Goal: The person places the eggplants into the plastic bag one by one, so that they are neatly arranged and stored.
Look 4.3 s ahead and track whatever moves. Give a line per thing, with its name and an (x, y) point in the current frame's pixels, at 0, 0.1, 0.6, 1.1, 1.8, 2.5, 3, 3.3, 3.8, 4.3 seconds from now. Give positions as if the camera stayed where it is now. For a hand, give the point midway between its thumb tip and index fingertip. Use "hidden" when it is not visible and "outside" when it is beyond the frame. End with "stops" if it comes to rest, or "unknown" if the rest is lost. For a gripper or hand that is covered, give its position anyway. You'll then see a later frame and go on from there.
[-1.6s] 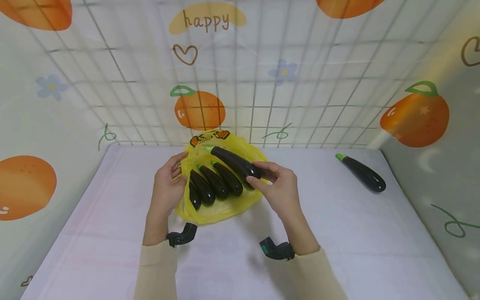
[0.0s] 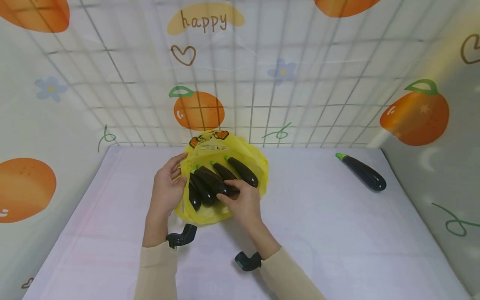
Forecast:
right hand: (237, 187) (237, 188) (234, 189) (234, 189) (246, 180) (308, 159) (356, 164) (371, 168) (382, 174) (392, 177)

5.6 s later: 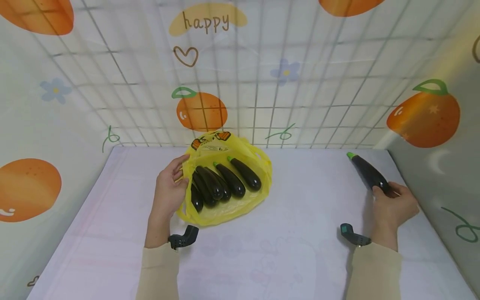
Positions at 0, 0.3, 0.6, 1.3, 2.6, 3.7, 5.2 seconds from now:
dark purple eggplant: (371, 175) (371, 173) (372, 162) (369, 135) (283, 136) (231, 162) (227, 176)
right hand: (392, 183) (392, 179) (393, 169) (395, 147) (314, 148) (262, 167) (249, 180)

